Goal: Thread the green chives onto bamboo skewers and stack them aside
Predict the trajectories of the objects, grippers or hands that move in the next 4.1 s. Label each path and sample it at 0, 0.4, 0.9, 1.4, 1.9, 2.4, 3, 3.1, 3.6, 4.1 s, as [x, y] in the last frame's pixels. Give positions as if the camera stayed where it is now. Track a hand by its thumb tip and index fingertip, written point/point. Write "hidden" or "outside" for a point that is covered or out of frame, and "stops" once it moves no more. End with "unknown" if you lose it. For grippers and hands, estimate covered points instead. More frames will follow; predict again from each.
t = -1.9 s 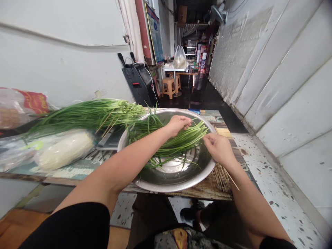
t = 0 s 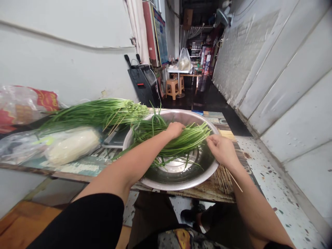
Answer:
left hand: [184, 131]/[187, 129] [190, 122]/[192, 123] [197, 125]/[197, 124] [197, 125]/[196, 124] [192, 127]/[198, 126] [178, 121]/[179, 120] [178, 128]/[176, 128] [176, 127]/[174, 128] [185, 121]/[187, 117] [191, 125]/[195, 120]

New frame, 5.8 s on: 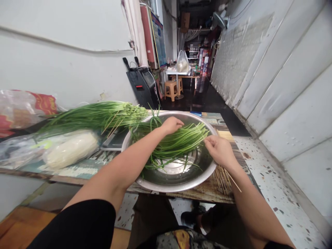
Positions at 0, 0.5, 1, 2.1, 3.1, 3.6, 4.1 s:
bamboo skewer: [219, 156] [220, 157] [220, 156] [220, 157] [220, 156] [216, 149] [214, 142]
left hand: [181, 126]/[185, 125] [185, 133]/[187, 132] [189, 124]/[189, 123] [194, 126]/[194, 125] [194, 127]/[195, 126] [199, 123]/[199, 127] [198, 119]/[196, 123]
right hand: [206, 141]/[204, 144] [206, 141]/[204, 144] [206, 141]/[204, 144] [206, 140]/[206, 146] [208, 141]/[206, 145] [207, 137]/[203, 139] [208, 134]/[202, 136]

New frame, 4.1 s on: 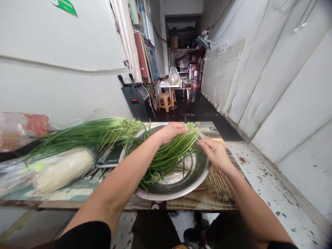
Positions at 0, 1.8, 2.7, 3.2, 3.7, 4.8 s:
bunch of green chives: [174, 149] [178, 127] [170, 71] [173, 154] [174, 155] [177, 159]
bamboo skewer: [207, 150] [193, 101] [206, 32] [207, 146] [207, 152] [208, 156]
left hand: [191, 130]/[190, 134] [182, 138]/[182, 141] [148, 140]/[152, 138] [169, 135]/[169, 135] [171, 137]/[171, 137] [183, 132]/[185, 131]
right hand: [201, 143]/[196, 145] [195, 104]/[193, 113] [223, 21]/[201, 47] [200, 142]/[200, 147] [198, 143]/[197, 147] [199, 147]/[198, 152]

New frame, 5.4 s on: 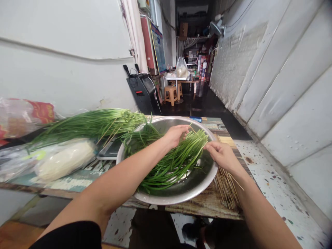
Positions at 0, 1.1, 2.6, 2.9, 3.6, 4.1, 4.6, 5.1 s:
left hand: [189, 129]/[190, 127] [190, 129]/[191, 127] [176, 136]/[174, 136] [178, 136]/[179, 136] [190, 132]/[191, 130] [190, 130]/[191, 127] stops

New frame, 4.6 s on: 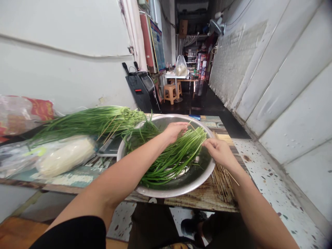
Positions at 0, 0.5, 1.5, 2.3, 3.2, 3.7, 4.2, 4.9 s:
left hand: [188, 127]/[190, 124] [188, 127]/[190, 125] [188, 128]/[190, 124] [189, 128]/[191, 125] [192, 127]/[191, 125] [190, 127]/[190, 124] [189, 126]/[191, 124] [180, 134]/[181, 133]

